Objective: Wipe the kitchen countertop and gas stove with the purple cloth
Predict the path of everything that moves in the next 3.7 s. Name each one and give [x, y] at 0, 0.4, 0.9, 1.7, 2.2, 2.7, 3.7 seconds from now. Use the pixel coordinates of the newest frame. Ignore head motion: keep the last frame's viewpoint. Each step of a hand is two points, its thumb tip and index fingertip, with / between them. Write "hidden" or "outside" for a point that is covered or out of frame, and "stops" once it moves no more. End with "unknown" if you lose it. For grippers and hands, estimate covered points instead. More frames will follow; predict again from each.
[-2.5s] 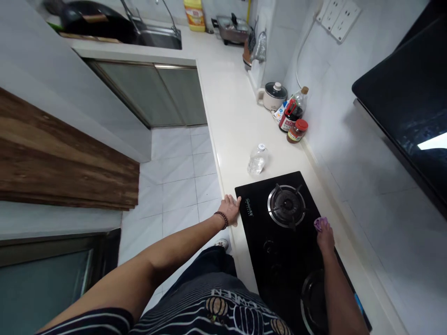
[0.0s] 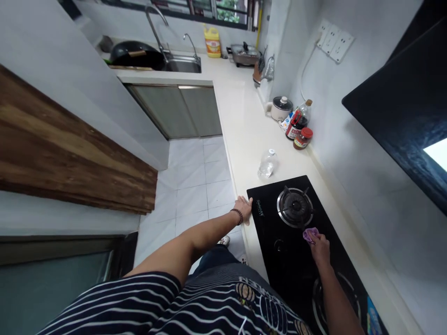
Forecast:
purple cloth: [310, 234] [291, 232] [269, 219] [252, 203] [242, 201] [245, 216] outside
left hand: [250, 229]/[250, 197] [246, 224]/[252, 198] [182, 222]/[179, 211] [179, 219]/[177, 211] [189, 212]/[189, 204] [158, 232]/[159, 227] [188, 254]/[189, 248]
right hand: [312, 240]/[307, 234] [292, 240]/[288, 233] [259, 225]/[263, 215] [246, 213]/[247, 202] [237, 209]/[237, 199] [240, 223]/[242, 212] outside

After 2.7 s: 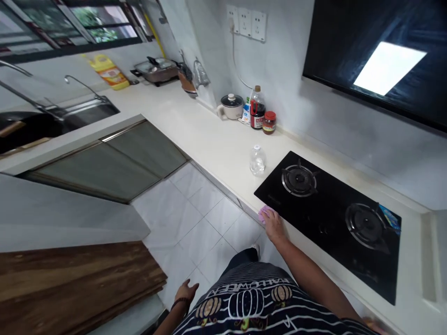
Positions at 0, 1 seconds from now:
purple cloth: [265, 213] [412, 312]
left hand: [199, 284]/[195, 279] [240, 277]/[236, 273]
right hand: [266, 220]/[260, 212] [408, 318]/[403, 305]

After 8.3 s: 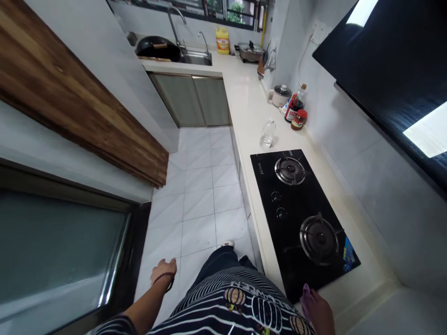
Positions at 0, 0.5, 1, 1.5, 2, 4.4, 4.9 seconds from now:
purple cloth: [307, 298] [288, 245] [280, 237] [267, 202] [261, 173] [254, 190] [245, 164]
left hand: [173, 259]/[164, 260] [199, 245]/[197, 242] [189, 254]/[187, 253] [187, 232]/[186, 231] [150, 260]/[151, 261] [164, 238]/[164, 240] unknown
right hand: [306, 291]/[304, 290] [283, 257]/[284, 242] [279, 243]/[278, 229] [265, 209]/[266, 198] [258, 179]/[259, 171] [248, 197]/[250, 187] [241, 174]/[242, 162]

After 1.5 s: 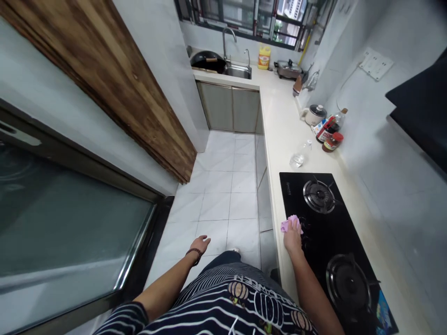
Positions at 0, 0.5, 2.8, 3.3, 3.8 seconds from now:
purple cloth: [291, 224] [288, 191] [279, 209] [273, 179] [276, 202]
left hand: [209, 239]/[207, 238] [174, 261]/[173, 261] [188, 241]/[188, 243] unknown
right hand: [290, 233]/[290, 220] [285, 198]/[286, 188] [273, 215]/[275, 204] [268, 189]/[269, 177] [266, 205]/[271, 198]

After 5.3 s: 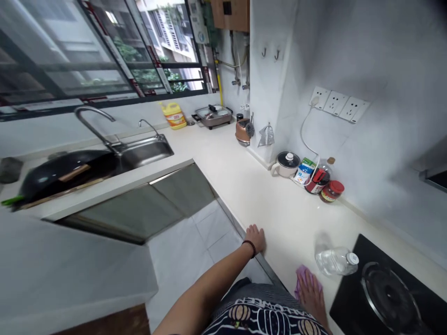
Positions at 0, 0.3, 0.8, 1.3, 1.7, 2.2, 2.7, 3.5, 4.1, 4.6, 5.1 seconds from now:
purple cloth: [306, 278] [298, 244] [311, 288] [316, 288] [332, 247] [321, 245] [313, 272] [328, 255] [320, 236] [341, 219] [320, 213]
clear plastic bottle with white cap: [336, 261] [336, 261] [336, 261] [339, 253] [299, 229] [287, 227] [286, 214] [274, 200] [260, 202] stops
left hand: [262, 249]/[263, 231] [259, 251]/[261, 234] [296, 265]/[299, 237] [337, 264]/[343, 241] [298, 235]/[300, 214] [292, 236]/[281, 216] [285, 221]/[286, 207] [275, 208]/[274, 194] [264, 208]/[260, 199] stops
right hand: [301, 289]/[298, 275] [293, 249]/[294, 238] [305, 295]/[305, 277] [310, 291]/[309, 273] [323, 247]/[326, 236] [312, 251]/[314, 239] [308, 277]/[309, 261] [320, 248]/[325, 244] [313, 239]/[311, 231] [336, 214]/[337, 213] [314, 210]/[315, 205]

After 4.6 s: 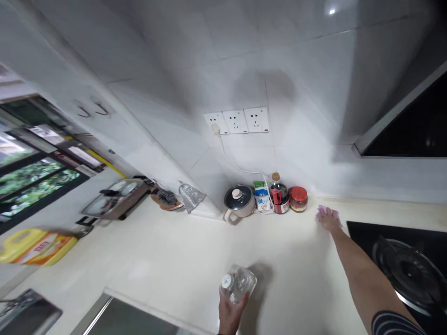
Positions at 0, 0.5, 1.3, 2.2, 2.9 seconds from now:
purple cloth: [327, 215] [307, 224] [329, 235] [342, 257] [282, 273]
right hand: [320, 214]/[320, 210] [300, 227]/[298, 218] [320, 235]/[321, 225] [329, 258]/[330, 245] [276, 292]/[272, 270]

